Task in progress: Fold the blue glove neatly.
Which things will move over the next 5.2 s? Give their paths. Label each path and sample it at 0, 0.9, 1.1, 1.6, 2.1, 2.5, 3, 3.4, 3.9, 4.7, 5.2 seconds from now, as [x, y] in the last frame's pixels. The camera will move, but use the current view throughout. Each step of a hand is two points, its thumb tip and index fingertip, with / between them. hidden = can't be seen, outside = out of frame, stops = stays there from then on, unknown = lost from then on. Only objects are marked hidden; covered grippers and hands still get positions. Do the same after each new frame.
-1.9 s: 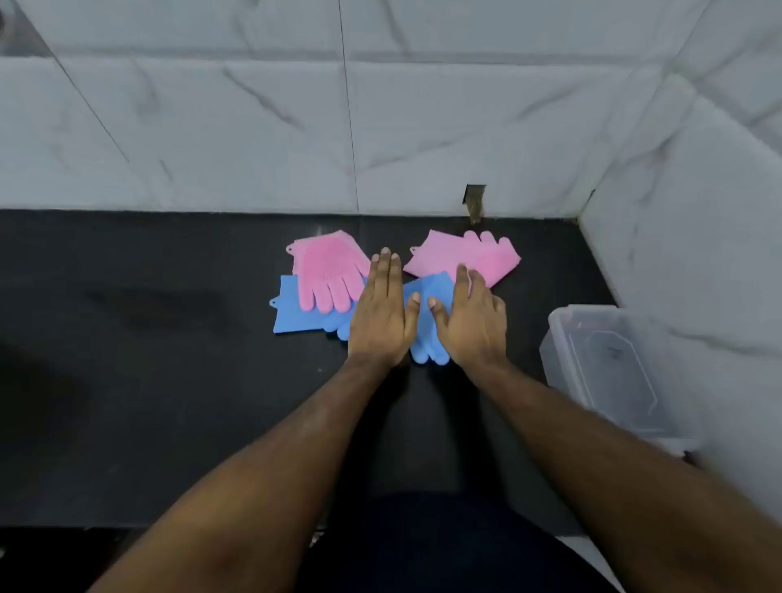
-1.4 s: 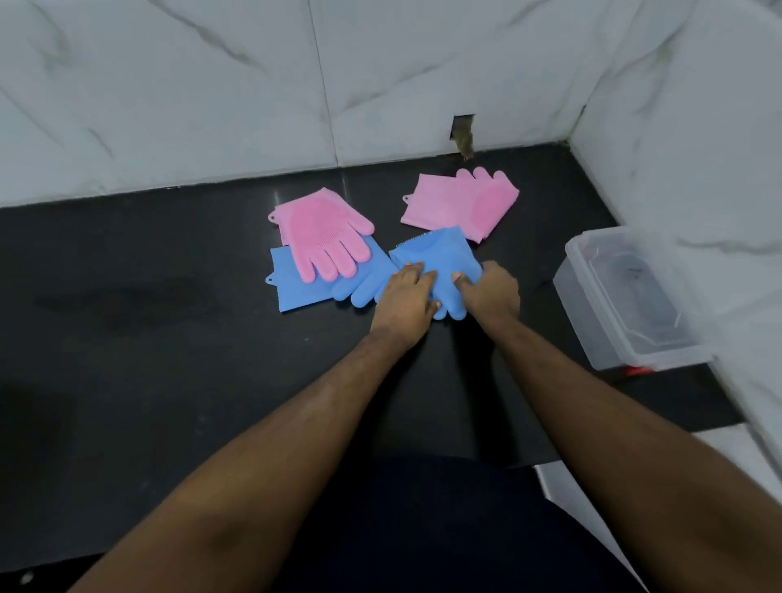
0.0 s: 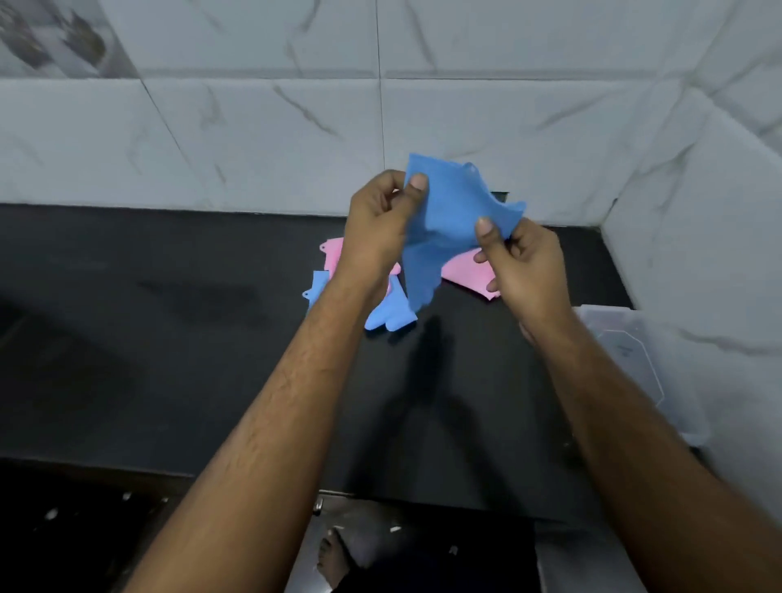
blue silicone glove: [446, 218] [449, 409] [452, 487] stops
blue silicone glove: [385, 308] [385, 308] [385, 308] [329, 279] [301, 233] [378, 297] [361, 287] [373, 316] [424, 372] [467, 371] [467, 457]
left hand: [424, 180]/[424, 208] [417, 372]/[421, 380] [404, 357]/[403, 348] [373, 331]/[368, 318] [374, 267]/[357, 244] [406, 258]/[408, 235] [434, 255]/[479, 271] [425, 278]/[467, 299] [441, 345]/[461, 349] [433, 353]/[425, 338] [435, 377]/[420, 354]
right hand: [482, 218]/[476, 233] [457, 398]/[444, 380] [427, 369]/[424, 361] [396, 299]/[396, 291] [402, 209]/[396, 217] [468, 224]/[450, 233] [436, 242]/[426, 264] [467, 299]/[485, 307] [466, 370]/[476, 364] [480, 384]/[485, 375] [488, 386]/[511, 362]

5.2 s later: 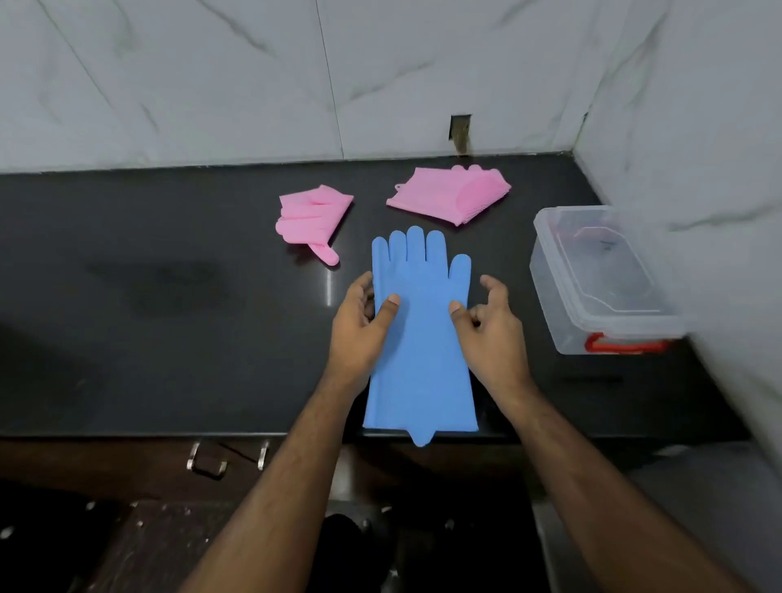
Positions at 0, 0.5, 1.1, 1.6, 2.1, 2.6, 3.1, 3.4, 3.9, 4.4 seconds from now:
blue silicone glove: [427, 421] [427, 421] [427, 421] [427, 421] [427, 421] [427, 421] [427, 421] [427, 421] [428, 417] [439, 407]
blue silicone glove: [420, 336] [423, 358] [422, 350] [421, 353] [423, 359] [425, 359] [424, 362] [427, 363] [431, 365] [436, 370]
left hand: [396, 296]/[379, 276] [381, 360]/[374, 339] [379, 363]/[377, 331] [384, 366]/[384, 329] [392, 355]/[395, 363] [404, 379]/[391, 331] [407, 388]/[414, 374] [412, 392]/[415, 369] [422, 396]/[425, 380] [434, 418]/[433, 364]
right hand: [458, 303]/[482, 277] [457, 371]/[453, 355] [460, 369]/[457, 358] [462, 380]/[455, 367] [466, 375]/[457, 364] [472, 391]/[467, 386] [498, 417]/[480, 405] [491, 455]/[477, 406] [497, 405]/[486, 403] [505, 391]/[493, 383]

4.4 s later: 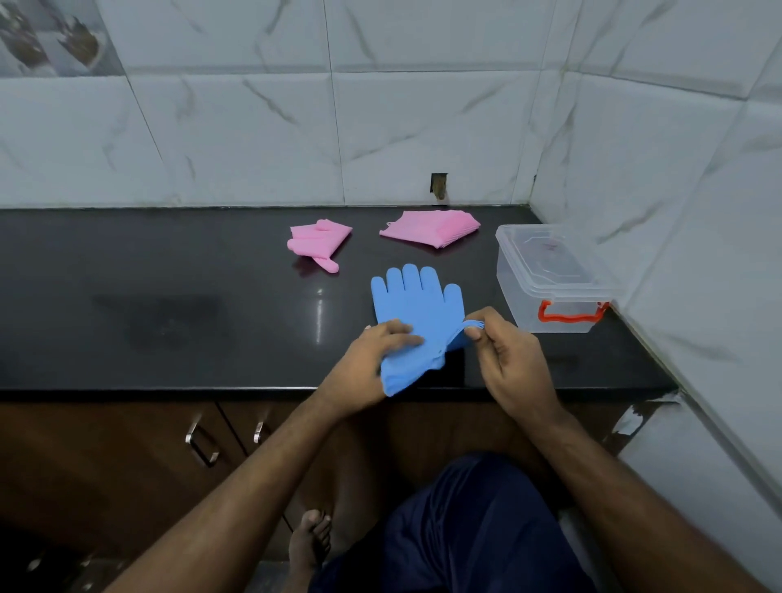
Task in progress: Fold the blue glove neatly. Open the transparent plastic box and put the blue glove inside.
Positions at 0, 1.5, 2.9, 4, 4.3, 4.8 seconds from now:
blue silicone glove: [422, 367] [428, 316] [414, 321] [366, 332] [330, 324] [355, 330]
blue silicone glove: [419, 324] [429, 313] [412, 319] [366, 329] [330, 321] [355, 327]
left hand: [417, 372]/[417, 332] [411, 292]/[403, 324] [379, 338]/[380, 330] [333, 337]/[317, 331] [292, 322]/[280, 331] [334, 305]/[329, 311]
right hand: [471, 321]/[464, 329] [456, 304]/[471, 298] [447, 339]/[454, 325] [388, 328]/[389, 332] [357, 321]/[367, 322] [418, 326]/[430, 323]

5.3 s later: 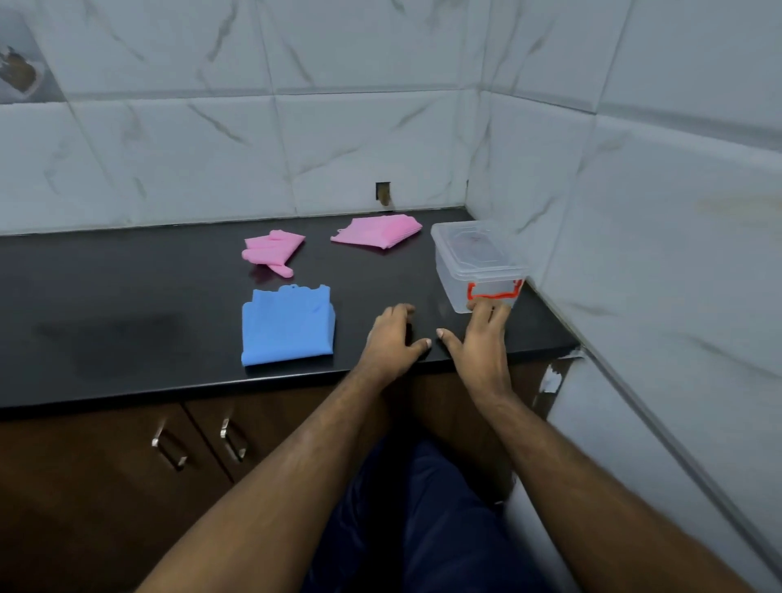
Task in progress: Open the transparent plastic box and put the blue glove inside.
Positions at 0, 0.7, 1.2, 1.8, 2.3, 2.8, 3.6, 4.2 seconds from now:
transparent plastic box with red handles: [477, 271] [464, 282] [426, 297] [430, 298] [428, 298] [428, 299] [420, 291] [419, 288]
transparent plastic lid: [477, 249] [467, 259] [425, 270] [430, 270] [428, 269] [428, 267] [419, 257] [416, 276]
left hand: [429, 340]/[411, 309] [395, 283]/[373, 277] [388, 290]/[361, 269] [389, 281]/[374, 266] [385, 278]/[369, 264] [384, 278]/[366, 261] [379, 281]/[357, 261] [390, 287]/[358, 271]
right hand: [441, 333]/[470, 309] [491, 290]/[478, 303] [490, 269]/[472, 284] [487, 277]/[479, 276] [486, 275]/[489, 257] [470, 281]/[487, 256] [469, 284]/[482, 261] [452, 304]/[470, 262]

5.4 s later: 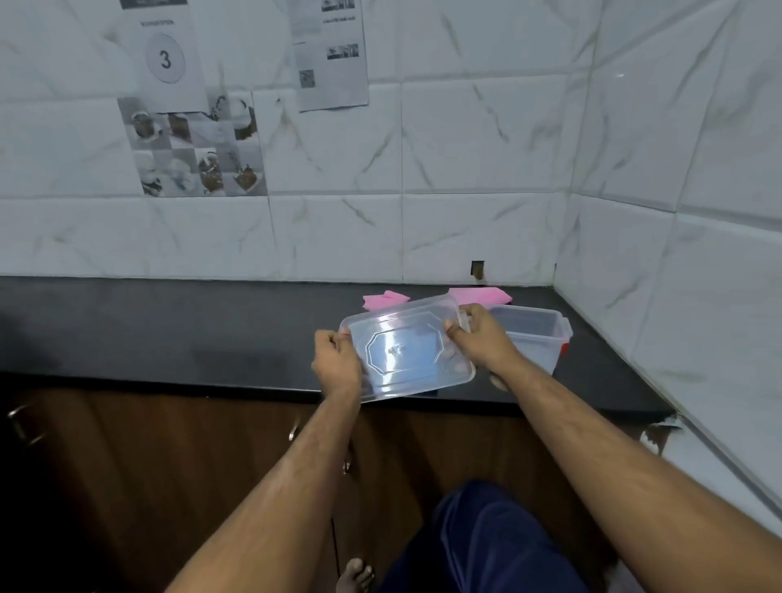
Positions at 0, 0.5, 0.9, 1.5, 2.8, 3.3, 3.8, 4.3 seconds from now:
blue silicone glove: [409, 352] [409, 352] [409, 352] [402, 354] [430, 362] [475, 330] [503, 325] [518, 318]
blue silicone glove: [409, 352] [409, 352] [409, 352] [402, 353] [428, 362] [472, 331] [503, 327] [518, 321]
transparent plastic lid: [406, 348] [340, 364] [311, 361] [330, 343] stops
left hand: [339, 328]/[342, 346] [324, 384]/[297, 378] [327, 384]/[280, 383] [375, 389]/[365, 370] [424, 360]/[422, 359] [464, 335]/[451, 319] [432, 343]/[481, 341] [496, 303]/[492, 301]
right hand: [444, 319]/[452, 314] [353, 381]/[381, 353] [338, 384]/[341, 366] [395, 385]/[401, 363] [489, 360]/[456, 355] [509, 323]/[499, 324] [512, 291]/[513, 294] [532, 294]/[536, 294]

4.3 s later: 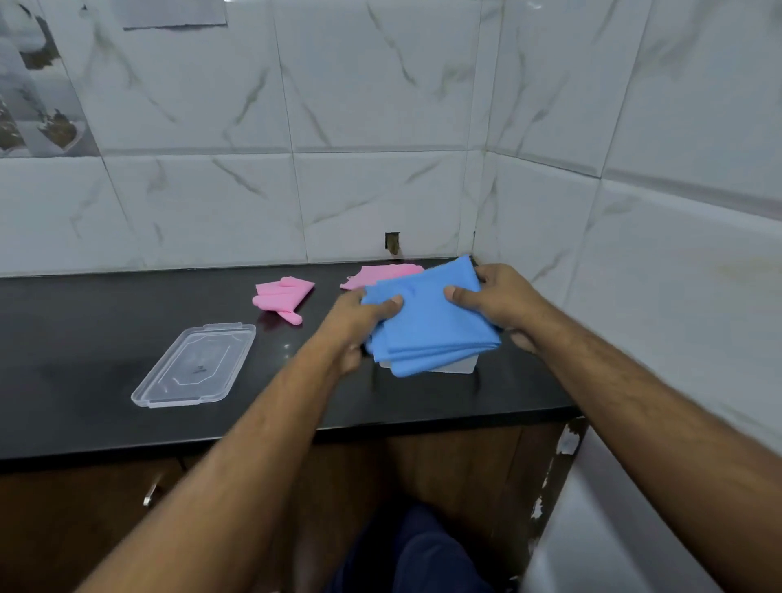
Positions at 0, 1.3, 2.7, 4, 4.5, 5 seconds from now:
blue silicone glove: [430, 318] [429, 341] [428, 344] [435, 356] [442, 362] [445, 362]
blue silicone glove: [430, 320] [427, 343] [425, 347] [435, 358] [442, 364] [445, 364]
left hand: [402, 302]/[398, 297] [400, 326]/[395, 308] [402, 330]/[394, 334] [409, 339]/[412, 323] [415, 372]/[407, 352] [396, 358]/[404, 345]
right hand: [445, 288]/[450, 286] [446, 298]/[445, 292] [448, 297]/[442, 310] [468, 354]/[455, 327] [469, 357]/[437, 319] [471, 359]/[438, 323]

